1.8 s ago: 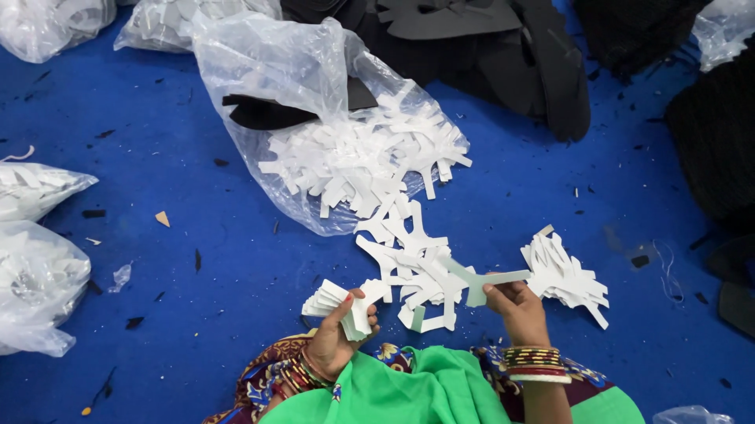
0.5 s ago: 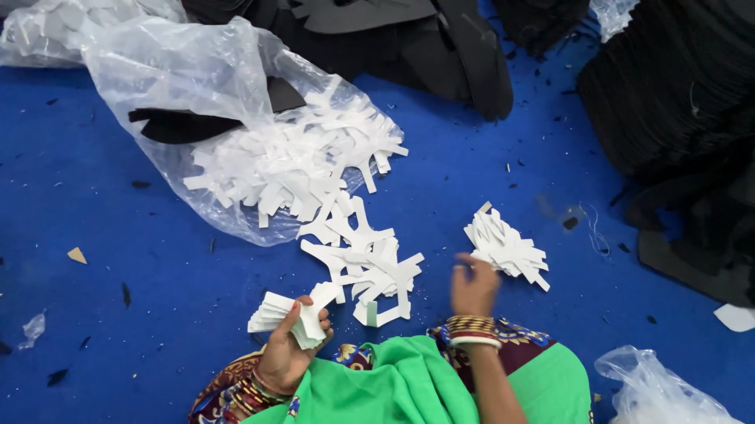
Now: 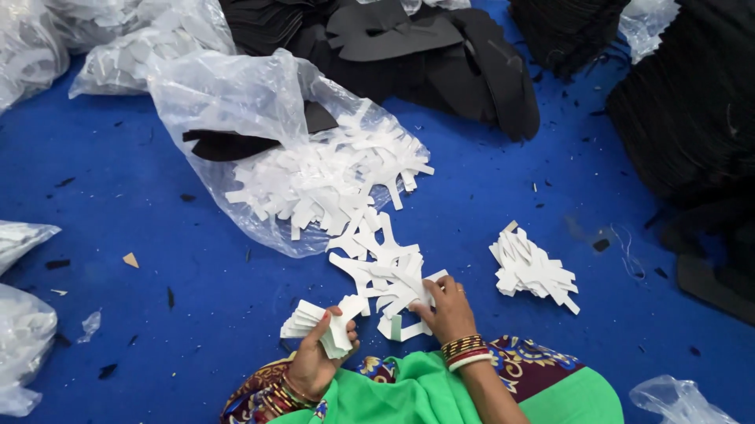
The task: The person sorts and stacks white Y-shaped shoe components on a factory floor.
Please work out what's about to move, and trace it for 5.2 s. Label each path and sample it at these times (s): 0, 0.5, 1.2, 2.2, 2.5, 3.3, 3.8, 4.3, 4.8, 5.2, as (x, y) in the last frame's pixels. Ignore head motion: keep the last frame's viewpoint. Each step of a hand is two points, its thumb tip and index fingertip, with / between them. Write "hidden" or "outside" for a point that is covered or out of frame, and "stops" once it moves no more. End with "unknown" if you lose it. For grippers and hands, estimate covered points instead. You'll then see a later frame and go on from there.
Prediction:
white Y-shaped piece: (422, 286) (422, 288) (358, 318) hidden hidden hidden hidden hidden hidden hidden
white Y-shaped piece: (399, 330) (399, 330) (392, 324) (367, 314) (429, 303) hidden hidden hidden hidden hidden
white Y-shaped piece: hidden hidden hidden hidden hidden (411, 291) (525, 268) (533, 275) (525, 272) hidden
left hand: (326, 315)/(339, 314) (330, 317)/(345, 313) (340, 326)/(346, 312) (342, 326)/(348, 318) (337, 326)/(343, 317) (326, 329)/(329, 319) (329, 328)/(332, 318) stops
right hand: (415, 304)/(425, 282) (434, 297)/(431, 287) (404, 334)/(408, 317) (376, 343)/(371, 307) (421, 300)/(416, 288) (414, 306)/(423, 291) (515, 275)/(519, 275) (533, 283)/(537, 291) (420, 293)/(425, 285) (408, 315)/(415, 300)

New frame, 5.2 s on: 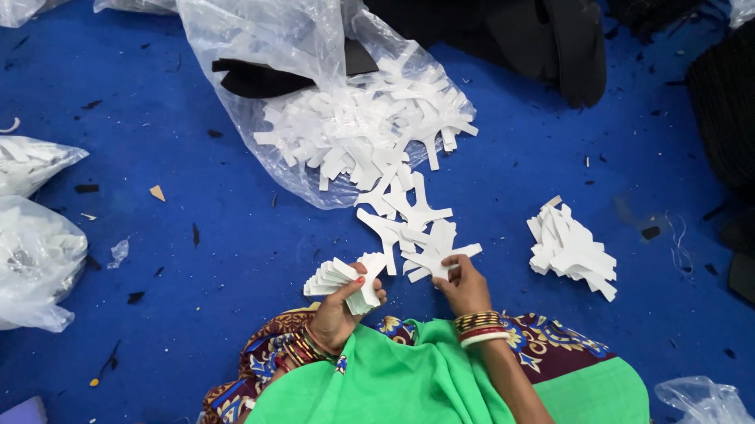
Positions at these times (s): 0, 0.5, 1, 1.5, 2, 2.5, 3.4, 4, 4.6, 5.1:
fanned stack of white Y-shaped pieces: (347, 281) (347, 284) (361, 285) (347, 280) (348, 280) (347, 281) (343, 282) (344, 281) (341, 282) (330, 284)
white Y-shaped piece: (434, 261) (414, 265) (386, 275) hidden hidden hidden hidden hidden hidden hidden
white Y-shaped piece: hidden hidden (446, 251) (445, 257) (434, 256) (451, 250) (577, 256) (574, 251) hidden hidden
white Y-shaped piece: hidden hidden hidden hidden hidden hidden (447, 245) (447, 246) (431, 263) (550, 247)
left hand: (360, 280)/(363, 271) (361, 279)/(370, 265) (370, 284)/(375, 272) (362, 286)/(362, 267) (362, 284)/(362, 266) (361, 285)/(363, 267) (356, 284)/(359, 267) (357, 285)/(360, 265) (356, 287)/(360, 267) (345, 288)/(349, 268)
right hand: (436, 279)/(444, 264) (430, 280)/(425, 266) (419, 280)/(423, 273) (450, 272)/(452, 248) (426, 270)/(426, 256) (459, 255)/(458, 249) (571, 266)/(596, 265) (449, 267)/(457, 254) (453, 264)/(444, 255) (570, 254)/(568, 239)

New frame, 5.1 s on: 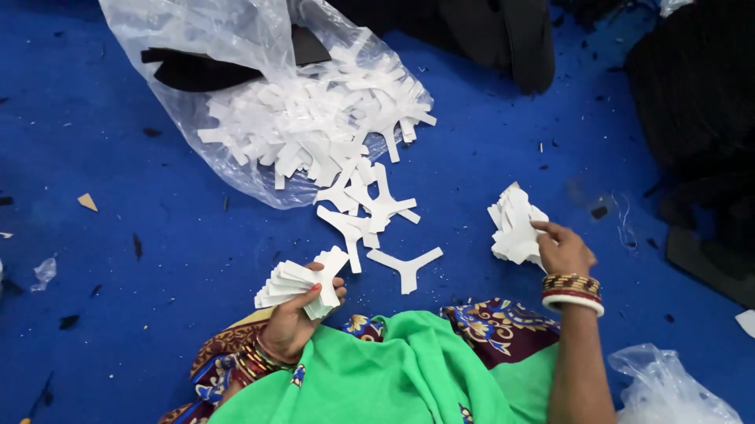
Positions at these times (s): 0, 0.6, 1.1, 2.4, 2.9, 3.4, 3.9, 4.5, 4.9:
fanned stack of white Y-shaped pieces: (303, 284) (312, 281) (312, 279) (307, 279) (315, 275) (324, 280) (326, 282) (312, 284) (311, 283)
white Y-shaped piece: (521, 233) (539, 237) hidden hidden hidden hidden hidden hidden hidden
white Y-shaped piece: (407, 269) (412, 267) (438, 250) (545, 237) hidden hidden hidden hidden hidden
white Y-shaped piece: (349, 230) (349, 230) (349, 230) (370, 227) (405, 244) (345, 278) (352, 281) (325, 284) hidden
white Y-shaped piece: hidden hidden hidden hidden hidden hidden hidden (428, 259) (537, 221)
white Y-shaped piece: (386, 205) (386, 205) (386, 205) (411, 220) (430, 253) stops
left hand: (318, 286)/(322, 266) (325, 282)/(329, 263) (326, 282)/(329, 262) (317, 277)/(319, 262) (329, 279)/(330, 262) (340, 280)/(347, 265) (333, 283)/(343, 273) (310, 272)/(327, 274) (310, 273)/(329, 273)
right hand: (540, 239)/(538, 224) (407, 275)/(410, 252) (434, 256)/(435, 242) (367, 243)/(376, 221) (405, 243)/(413, 242) (357, 272)/(356, 270) (378, 264)/(390, 250) (439, 261)/(441, 253) (545, 229)/(544, 222)

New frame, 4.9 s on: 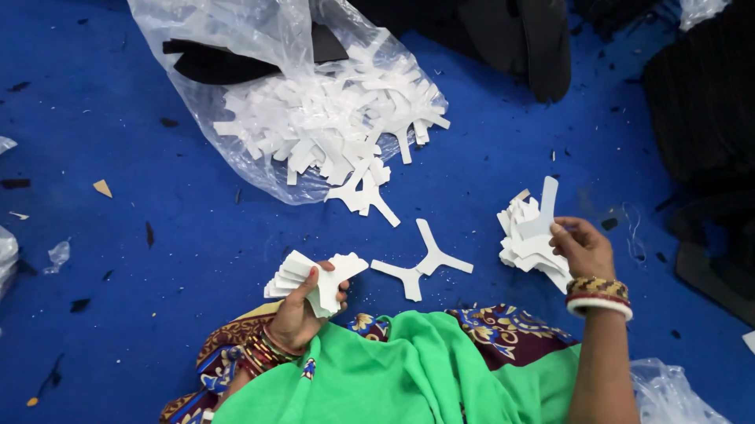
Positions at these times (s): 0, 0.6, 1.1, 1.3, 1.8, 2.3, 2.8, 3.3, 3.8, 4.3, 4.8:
white Y-shaped piece: (541, 220) (546, 237) hidden hidden hidden hidden hidden hidden hidden hidden hidden
white Y-shaped piece: (434, 256) (434, 256) (430, 252) (428, 245) (432, 259) (381, 256) (349, 281) (331, 274) hidden hidden hidden
white Y-shaped piece: (409, 277) (409, 277) (409, 277) (409, 277) (409, 277) (409, 277) (409, 277) (416, 290) (416, 264) (536, 234) (525, 231)
left hand: (313, 269)/(331, 269) (332, 280)/(338, 269) (331, 278)/(336, 271) (331, 277)/(336, 270) (312, 267)/(333, 274) (331, 277)/(343, 266) (340, 278)/(353, 268) (318, 266)/(333, 260) (322, 270)/(336, 262) (320, 269)/(334, 261) (313, 267)/(328, 260)
right hand: (549, 228)/(548, 222) (454, 256)/(457, 247) (420, 248)/(442, 235) (424, 243)/(437, 234) (433, 259)/(439, 245) (409, 251)/(407, 239) (363, 276)/(364, 265) (411, 298)/(422, 273) (435, 266)/(434, 254) (513, 227)/(559, 224) (351, 187)/(353, 170)

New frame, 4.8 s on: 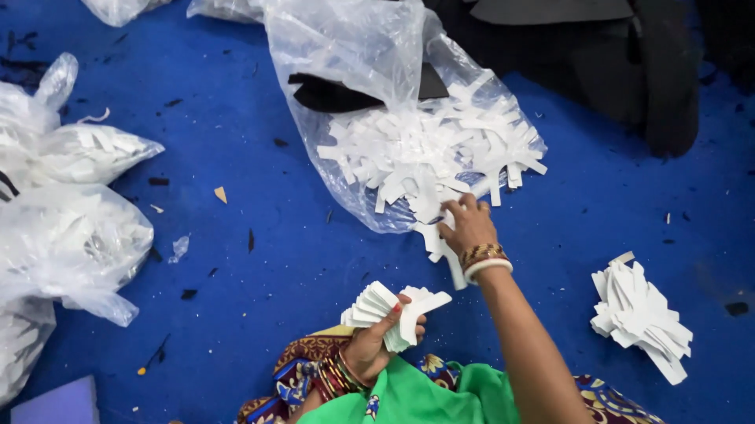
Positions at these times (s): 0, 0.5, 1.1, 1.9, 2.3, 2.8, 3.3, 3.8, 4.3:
fanned stack of white Y-shaped pieces: (392, 312) (394, 312) (411, 325) (408, 327) (408, 326) (404, 323) (399, 316) stops
white Y-shaped piece: (446, 236) (493, 296) (438, 325) hidden hidden hidden hidden hidden hidden
white Y-shaped piece: hidden (470, 289) (470, 289) (470, 289) (470, 291) (428, 328) (418, 313) hidden hidden
white Y-shaped piece: hidden hidden hidden (501, 304) (496, 301) (477, 317) (455, 336) (465, 333) (491, 323)
left hand: (396, 305)/(410, 300) (401, 305)/(412, 298) (426, 333)/(437, 313) (413, 310)/(432, 320) (402, 302)/(426, 327) (400, 305)/(427, 312) (407, 308)/(418, 304) (405, 308)/(410, 300) (409, 314)/(412, 305)
right hand: (440, 229)/(443, 212) (513, 305)/(511, 303) (458, 313)/(458, 312) (426, 324)/(426, 306) (482, 311)/(484, 291) (444, 323)/(445, 317) (456, 313)/(464, 287) (449, 336)/(452, 299) (497, 324)/(491, 303)

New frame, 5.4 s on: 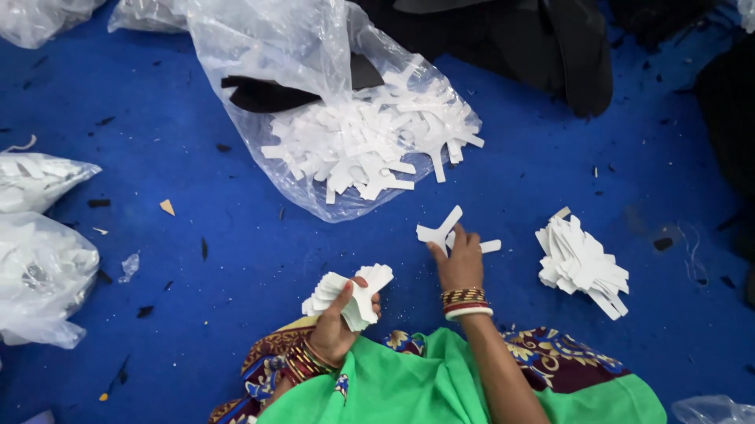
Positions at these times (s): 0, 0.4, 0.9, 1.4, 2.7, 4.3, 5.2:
white Y-shaped piece: (439, 234) (446, 218) (453, 262) (389, 281) hidden hidden hidden
white Y-shaped piece: (470, 246) (470, 246) (470, 246) (470, 246) (386, 273) hidden hidden
loose bunch of white Y-shaped pieces: hidden hidden hidden hidden (368, 169) (420, 241) (415, 245)
left hand: (347, 283)/(363, 286) (351, 283)/(366, 286) (351, 283)/(365, 286) (345, 287)/(366, 278) (357, 292)/(369, 278) (346, 298)/(352, 280) (346, 285)/(369, 266)
right hand: (431, 244)/(453, 227) (440, 219)/(459, 219) (461, 251)/(458, 244) (410, 272)/(407, 261) (404, 276)/(398, 267) (415, 273)/(417, 218) (446, 274)/(461, 265)

